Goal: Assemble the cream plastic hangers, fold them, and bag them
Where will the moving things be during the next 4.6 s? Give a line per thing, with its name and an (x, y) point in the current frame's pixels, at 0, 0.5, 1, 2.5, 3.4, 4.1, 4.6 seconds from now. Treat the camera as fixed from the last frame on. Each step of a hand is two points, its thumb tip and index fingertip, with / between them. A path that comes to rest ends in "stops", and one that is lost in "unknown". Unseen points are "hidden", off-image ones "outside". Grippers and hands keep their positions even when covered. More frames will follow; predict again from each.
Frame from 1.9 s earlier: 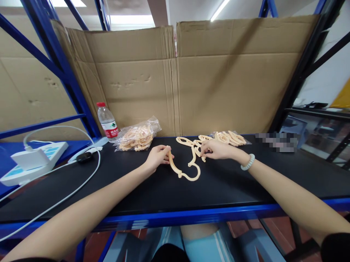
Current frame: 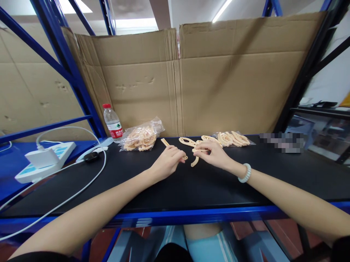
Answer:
cream plastic hanger: (174, 151) (179, 155) (178, 154) (182, 158) (182, 158) (182, 158) hidden
cream folding plastic hanger: (187, 141) (187, 141) (187, 141) (192, 140) (189, 152) (185, 152) (182, 163)
cream plastic hanger hook: (195, 158) (192, 160) (187, 154) (187, 154) (187, 154) hidden hidden
left hand: (179, 158)/(185, 161) (180, 164)/(184, 167) (182, 163)/(183, 164) (186, 140)/(190, 138) (185, 144)/(190, 139) (184, 149)/(182, 137) (186, 166)/(189, 160)
right hand: (193, 153)/(193, 155) (186, 156)/(182, 158) (199, 164)/(198, 163) (210, 139)/(209, 141) (196, 150)/(193, 148) (200, 143)/(205, 141) (195, 152)/(197, 151)

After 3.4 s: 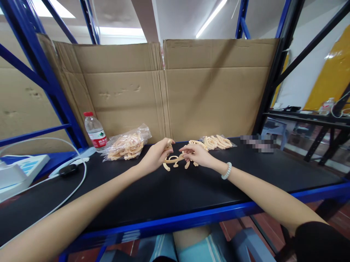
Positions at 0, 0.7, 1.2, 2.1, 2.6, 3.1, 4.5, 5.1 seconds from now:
cream folding plastic hanger: (174, 158) (170, 159) (167, 169) (164, 173) (163, 175) (163, 174) (160, 176) (168, 171)
curved cream hanger arm: hidden hidden hidden hidden hidden (188, 150) (192, 137) (194, 154)
left hand: (171, 150)/(175, 145) (170, 156)/(168, 144) (172, 172)/(175, 166) (174, 173)/(175, 176) (174, 173)/(175, 177) (175, 172)/(175, 174) (176, 166)/(181, 171) (171, 154)/(173, 154)
right hand: (182, 155)/(179, 154) (185, 149)/(190, 147) (180, 158)/(183, 157) (180, 162)/(182, 165) (181, 162)/(183, 168) (180, 162)/(183, 163) (186, 147)/(187, 148) (192, 158)/(191, 154)

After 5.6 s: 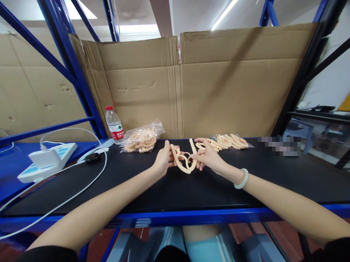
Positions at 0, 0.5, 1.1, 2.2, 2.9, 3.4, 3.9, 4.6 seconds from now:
cream folding plastic hanger: (184, 163) (182, 154) (176, 154) (171, 149) stops
curved cream hanger arm: hidden hidden (203, 143) (192, 156) stops
left hand: (171, 142)/(180, 148) (176, 143)/(174, 145) (176, 145)/(175, 148) (171, 142)/(169, 144) stops
right hand: (189, 156)/(193, 144) (194, 153)/(196, 153) (198, 155)/(195, 162) (235, 126)/(230, 127) unknown

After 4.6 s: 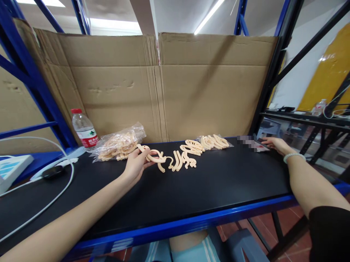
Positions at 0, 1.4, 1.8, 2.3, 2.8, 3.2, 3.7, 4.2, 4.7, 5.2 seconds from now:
cream folding plastic hanger: (153, 156) (170, 179) (154, 189) (145, 200) (141, 195) (148, 181) (155, 162) (161, 161) (158, 164) (153, 157)
left hand: (150, 148)/(151, 151) (170, 162)/(170, 154) (165, 168)/(167, 164) (164, 168)/(167, 166) (161, 159)/(163, 166) (155, 151)/(155, 158) (150, 146)/(149, 152) (160, 155)/(160, 146) (170, 169)/(166, 171) (165, 168)/(164, 172)
right hand: (267, 139)/(265, 141) (170, 156)/(173, 160) (171, 163)/(173, 170) (172, 164)/(176, 171) (168, 161)/(170, 169) (186, 153)/(182, 156) (175, 163)/(169, 159) (173, 167)/(176, 166) (171, 171)/(176, 172) (172, 165)/(174, 168)

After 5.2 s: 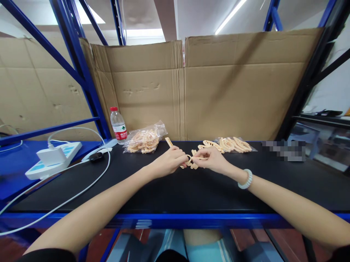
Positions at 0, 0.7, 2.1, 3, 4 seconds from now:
cream folding plastic hanger: (176, 151) (175, 161) hidden hidden hidden
cream folding plastic hanger: hidden (209, 151) (210, 150) (191, 165) (188, 159)
left hand: (187, 162)/(185, 165) (173, 164)/(179, 168) (185, 168)/(186, 164) (197, 173)/(196, 168) (190, 158)/(187, 154)
right hand: (193, 160)/(194, 163) (187, 161)/(183, 162) (218, 146)/(215, 144) (196, 149)/(192, 144) (204, 147)/(206, 146)

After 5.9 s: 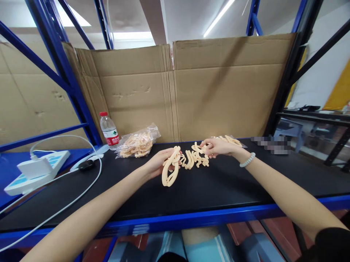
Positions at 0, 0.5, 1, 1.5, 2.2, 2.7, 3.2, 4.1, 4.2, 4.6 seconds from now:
cream folding plastic hanger: (171, 167) (178, 168) (183, 162) (176, 154) (168, 153) (166, 151) (173, 153) (179, 171) (174, 176) (165, 187)
curved cream hanger arm: (201, 150) (208, 162) hidden hidden hidden hidden hidden hidden hidden hidden
curved cream hanger arm: hidden hidden hidden hidden (200, 145) (188, 158) hidden hidden hidden hidden
left hand: (179, 151)/(181, 154) (178, 151)/(182, 153) (183, 157)/(180, 153) (173, 151)/(168, 150) (167, 148)/(166, 149) (166, 147)/(164, 148) (177, 150)/(175, 149) (180, 160)/(185, 150) (180, 161)/(185, 153) (181, 163)/(182, 165)
right hand: (205, 156)/(200, 149) (192, 153)/(194, 154) (188, 156)/(187, 151) (190, 152)/(192, 152) (193, 152)/(192, 157) (190, 165)/(188, 168) (190, 154)/(187, 152) (189, 155)/(189, 156) (188, 158)/(187, 162) (185, 160)/(188, 167)

